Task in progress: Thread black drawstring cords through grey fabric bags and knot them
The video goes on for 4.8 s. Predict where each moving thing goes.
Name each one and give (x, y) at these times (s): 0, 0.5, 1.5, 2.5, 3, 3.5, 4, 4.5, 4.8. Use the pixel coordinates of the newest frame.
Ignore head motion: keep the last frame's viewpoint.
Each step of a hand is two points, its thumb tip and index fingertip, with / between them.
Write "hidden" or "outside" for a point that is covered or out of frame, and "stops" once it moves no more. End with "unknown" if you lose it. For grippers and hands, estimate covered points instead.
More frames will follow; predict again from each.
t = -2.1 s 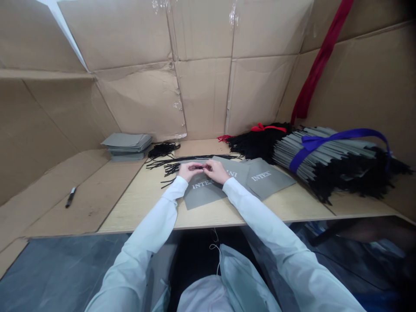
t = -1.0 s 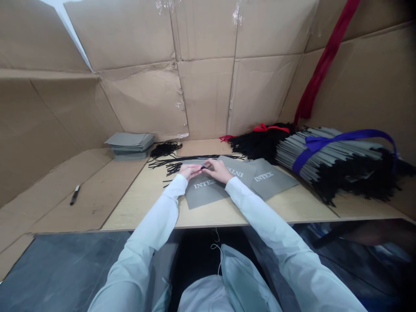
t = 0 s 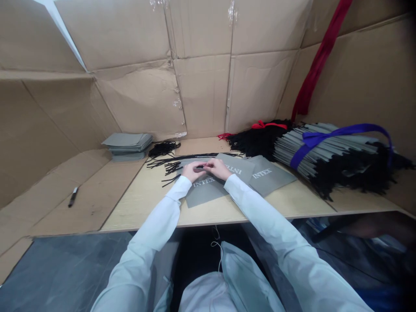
left hand: (204, 172)/(205, 164) (205, 172)/(205, 169) (204, 167)/(203, 165) (200, 162)/(196, 167) (204, 172)/(205, 164) (204, 172)/(204, 170) (203, 170)/(205, 167) (200, 172)/(201, 173) (201, 171)/(202, 172)

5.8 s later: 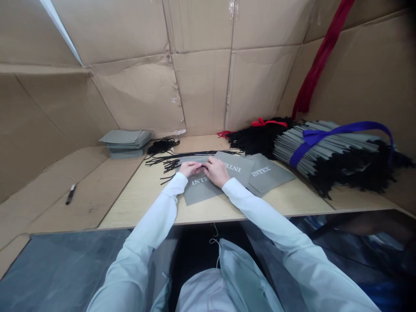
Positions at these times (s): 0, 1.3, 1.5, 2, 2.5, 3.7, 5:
left hand: (202, 165)/(202, 165) (204, 174)/(202, 171) (196, 166)/(196, 166) (207, 175)/(206, 171) (205, 178)/(205, 175) (204, 164)/(204, 165) (201, 162)/(200, 164)
right hand: (205, 168)/(205, 167) (203, 171)/(206, 175) (206, 171)/(209, 175) (207, 173)/(208, 175) (207, 177)/(209, 179) (203, 172)/(207, 171) (200, 169)/(201, 167)

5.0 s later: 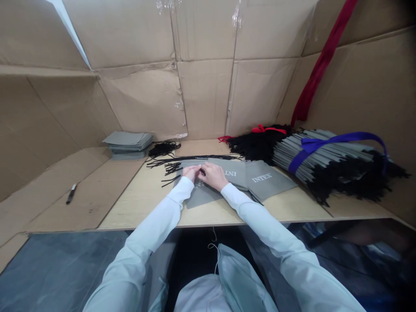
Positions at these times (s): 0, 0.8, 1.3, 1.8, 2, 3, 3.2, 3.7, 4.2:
grey INTEX fabric bag with black drawstring: (228, 175) (231, 174) (230, 172) (227, 172) (222, 173) (187, 165) (186, 163) (193, 159) (209, 183)
left hand: (202, 165)/(201, 168) (204, 174)/(205, 173) (203, 175)/(204, 172) (202, 166)/(202, 165) (199, 163)/(199, 165) (152, 150)/(155, 151) (147, 150)/(150, 150) (165, 151)/(169, 152) (209, 164)/(210, 152)
right hand: (201, 173)/(202, 171) (206, 174)/(207, 175) (209, 175)/(207, 175) (204, 172)/(204, 172) (200, 173)/(201, 175) (203, 177)/(205, 170) (205, 170)/(206, 174) (221, 154)/(222, 154) (206, 143)/(204, 143)

